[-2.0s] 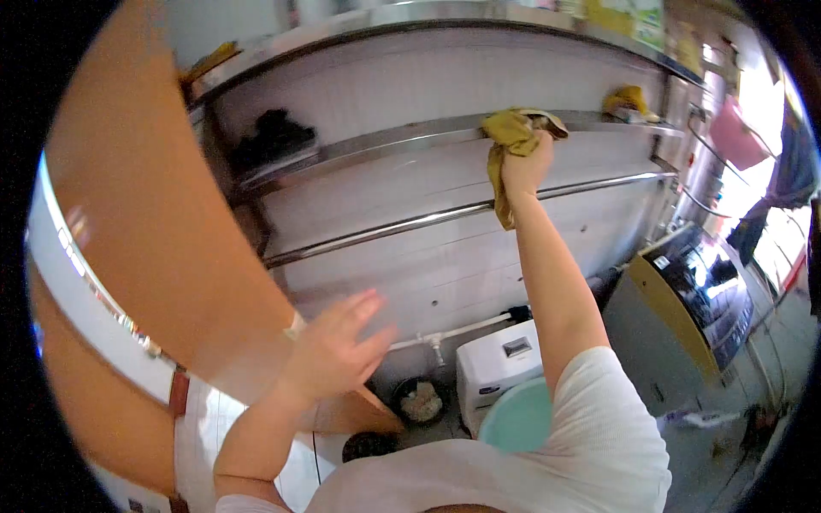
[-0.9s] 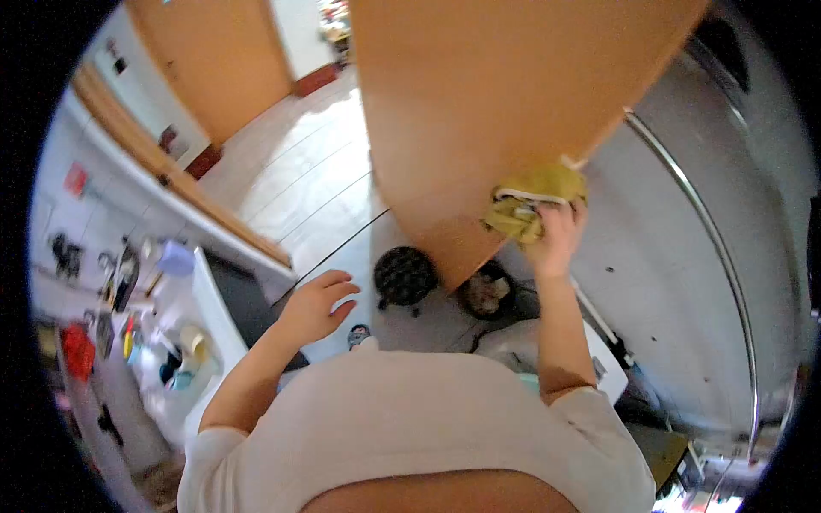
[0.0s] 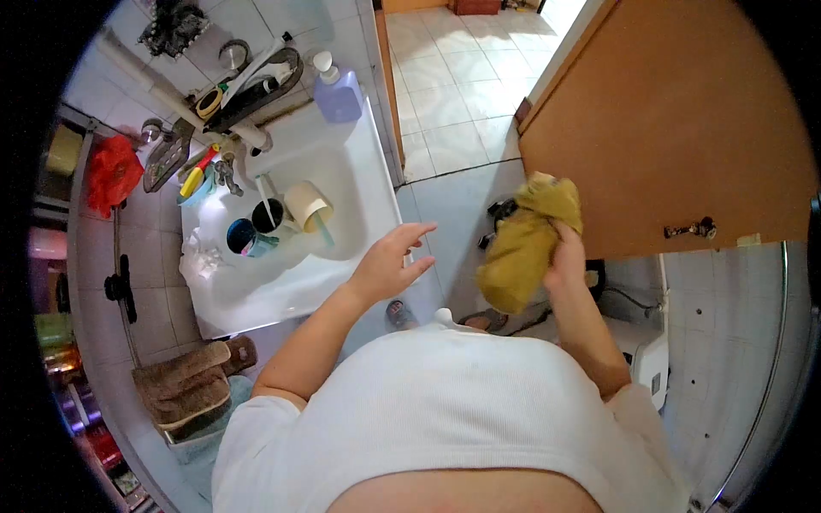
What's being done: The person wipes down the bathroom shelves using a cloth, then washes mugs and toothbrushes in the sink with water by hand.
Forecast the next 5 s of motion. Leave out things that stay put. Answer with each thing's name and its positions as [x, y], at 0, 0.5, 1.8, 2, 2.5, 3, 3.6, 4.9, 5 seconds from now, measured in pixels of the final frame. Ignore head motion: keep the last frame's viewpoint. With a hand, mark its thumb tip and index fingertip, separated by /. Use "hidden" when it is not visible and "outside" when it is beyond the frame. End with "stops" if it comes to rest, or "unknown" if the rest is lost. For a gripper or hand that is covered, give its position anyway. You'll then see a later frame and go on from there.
yellow cleaning cloth: [526, 244] [592, 250] [683, 361] hidden hidden hidden hidden hidden hidden
pale green mug with dark interior: [269, 217] [269, 217] [269, 217] [269, 217] [269, 217] [269, 217] [246, 204] [260, 225] [253, 221]
white and blue toothbrush: [266, 199] [266, 199] [266, 199] [266, 199] [266, 199] [266, 199] [247, 198] [261, 228] [264, 228]
left hand: [431, 264]/[434, 228] [500, 261]/[509, 248] [515, 212]/[512, 200] [353, 228]/[352, 217] [287, 246]/[272, 232] [272, 217]/[269, 223] [250, 208]/[256, 215] [246, 231]/[247, 230] [254, 240]/[253, 237]
right hand: [555, 211]/[540, 202] [583, 228]/[570, 216] [601, 256]/[610, 235] [503, 218]/[503, 193] [238, 197]/[229, 173] [225, 178]/[220, 177] [267, 202]/[261, 176] [250, 216]/[247, 207] [248, 222]/[238, 202]

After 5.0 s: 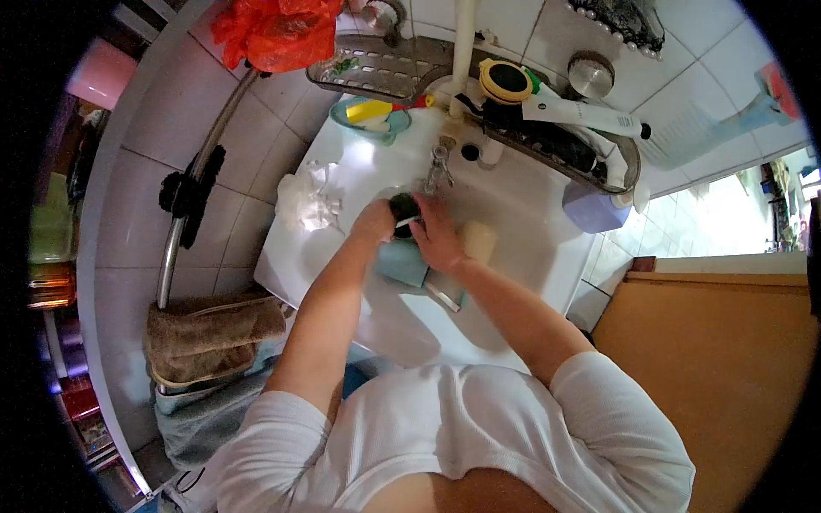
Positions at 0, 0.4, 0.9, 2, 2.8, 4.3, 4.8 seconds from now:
pale green mug with dark interior: [405, 214] [406, 221] [421, 220] [430, 215] [422, 215] [428, 224] [420, 219]
white and blue toothbrush: [405, 223] [403, 231] [414, 229] [395, 236] [395, 243] [402, 229] [408, 224]
left hand: [386, 227]/[386, 221] [384, 231]/[384, 228] [404, 212]/[401, 217] [417, 223]/[411, 235] [412, 228]/[409, 241] [411, 216]/[406, 229] [399, 215]/[398, 206]
right hand: [410, 227]/[415, 195] [407, 252]/[405, 192] [425, 247]/[431, 196] [435, 240]/[443, 189] [419, 239]/[433, 190] [429, 228]/[430, 197] [421, 244]/[429, 195]

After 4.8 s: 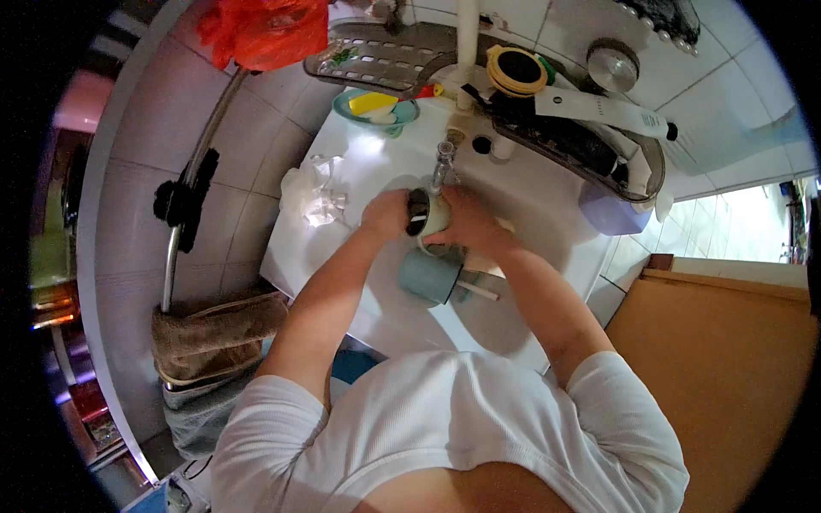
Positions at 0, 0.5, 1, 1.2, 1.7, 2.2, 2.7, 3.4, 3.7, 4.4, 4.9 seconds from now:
pale green mug with dark interior: [428, 214] [431, 215] [422, 210] [426, 203] [435, 214] [446, 203] [431, 212] [450, 226] [450, 225] [444, 230] [441, 231]
white and blue toothbrush: [417, 219] [404, 239] [418, 205] [420, 210] [430, 216] [415, 195] [388, 212] [418, 204] [415, 216] [424, 208] [416, 206]
left hand: [407, 210]/[406, 201] [419, 223]/[422, 235] [399, 207]/[402, 198] [411, 218]/[409, 220] [427, 208]/[422, 209] [420, 195]/[411, 185] [407, 217]/[408, 223] [424, 217]/[421, 221] [419, 228]/[417, 233] [424, 222]/[424, 224] [421, 218]/[418, 222]
right hand: [428, 242]/[438, 191] [432, 242]/[436, 192] [421, 238]/[421, 187] [419, 219]/[431, 172] [431, 245]/[436, 195] [432, 229]/[457, 179] [427, 232]/[447, 190] [452, 233]/[453, 228] [453, 242]/[456, 239] [458, 247]/[460, 242] [441, 246]/[444, 242]

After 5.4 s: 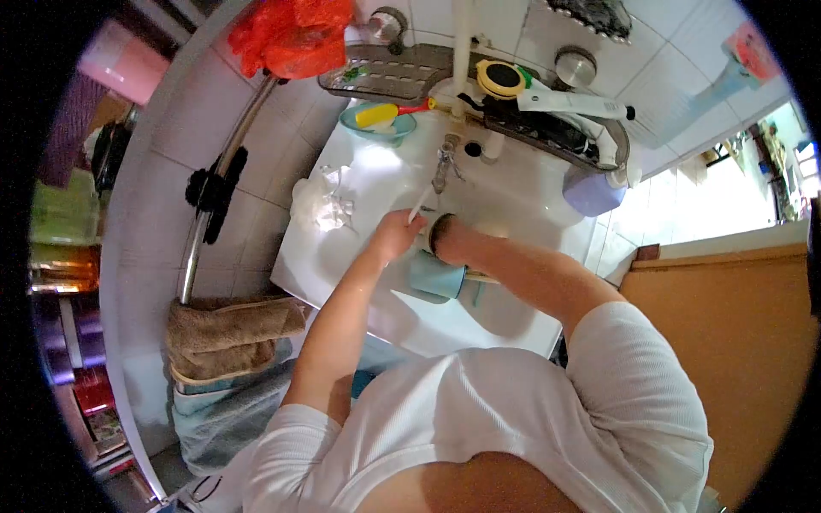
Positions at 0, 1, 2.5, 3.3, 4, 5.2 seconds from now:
pale green mug with dark interior: [437, 235] [406, 220] [462, 278] [450, 255] [448, 259] [437, 250]
white and blue toothbrush: [418, 205] [361, 240] [430, 292] [428, 252] [411, 257] [404, 232]
left hand: [422, 219]/[418, 225] [376, 223]/[373, 231] [458, 299]/[418, 261] [459, 278]/[425, 236] [441, 263]/[412, 239] [421, 240]/[402, 240]
right hand: [444, 249]/[445, 246] [453, 174]/[451, 157] [440, 326]/[457, 301] [463, 274]/[456, 267] [464, 278]/[450, 267] [452, 216]/[425, 234]

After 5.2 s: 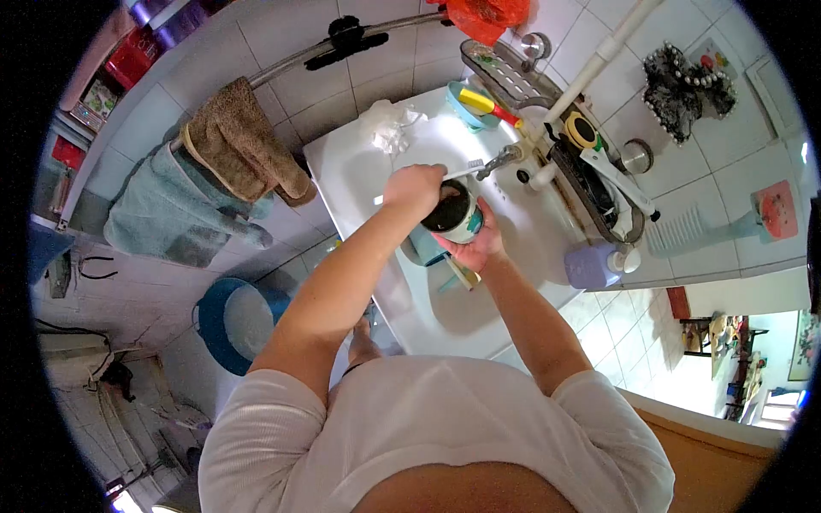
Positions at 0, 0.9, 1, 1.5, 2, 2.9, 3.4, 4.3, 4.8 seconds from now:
pale green mug with dark interior: [453, 212] [467, 211] [473, 209] [484, 206] [483, 215] [475, 233] [466, 235] stops
white and blue toothbrush: [443, 177] [452, 173] [445, 187] [454, 198] [415, 212] [462, 174] [455, 183] stops
left hand: [451, 190]/[435, 183] [469, 199]/[463, 189] [468, 201]/[469, 195] [479, 200]/[470, 208] [429, 174]/[441, 178] [451, 252]/[462, 252] [463, 259]/[463, 257] [473, 255]/[470, 247] [455, 254]/[466, 246]
right hand: [481, 197]/[451, 196] [472, 217]/[487, 195] [478, 217]/[496, 192] [475, 224]/[501, 194] [507, 225]/[508, 201] [501, 223]/[470, 217] [491, 224]/[467, 219] [488, 220]/[470, 221] [489, 217]/[471, 215]

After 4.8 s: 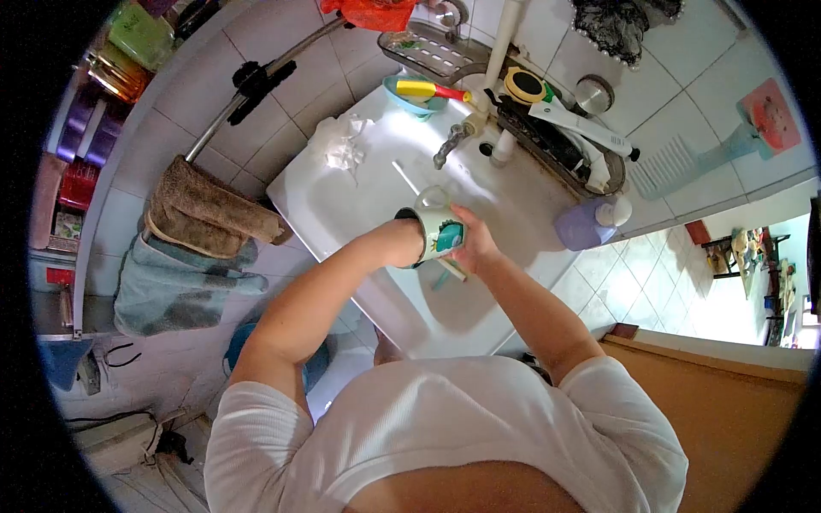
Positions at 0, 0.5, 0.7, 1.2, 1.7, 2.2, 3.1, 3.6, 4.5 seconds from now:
pale green mug with dark interior: [432, 235] [432, 220] [414, 219] [398, 212] [415, 183] [428, 176] [413, 218] [412, 209] [512, 310]
white and blue toothbrush: [407, 180] [423, 152] [395, 152] [406, 145] [420, 111] [415, 121] [434, 126] [439, 208] [544, 334]
left hand: [427, 254]/[438, 243] [394, 228]/[403, 212] [400, 232]/[404, 214] [378, 224]/[394, 215] [416, 206]/[403, 198] [434, 199]/[423, 190] [396, 204]/[411, 224] [413, 242]/[390, 226] [422, 201]/[432, 193]
right hand: [453, 206]/[437, 208] [449, 206]/[449, 193] [416, 218]/[428, 177] [409, 207]/[426, 171] [439, 140]/[432, 121] [461, 147]/[436, 131] [446, 162]/[452, 143] [469, 217]/[482, 214] [510, 360]/[503, 362]

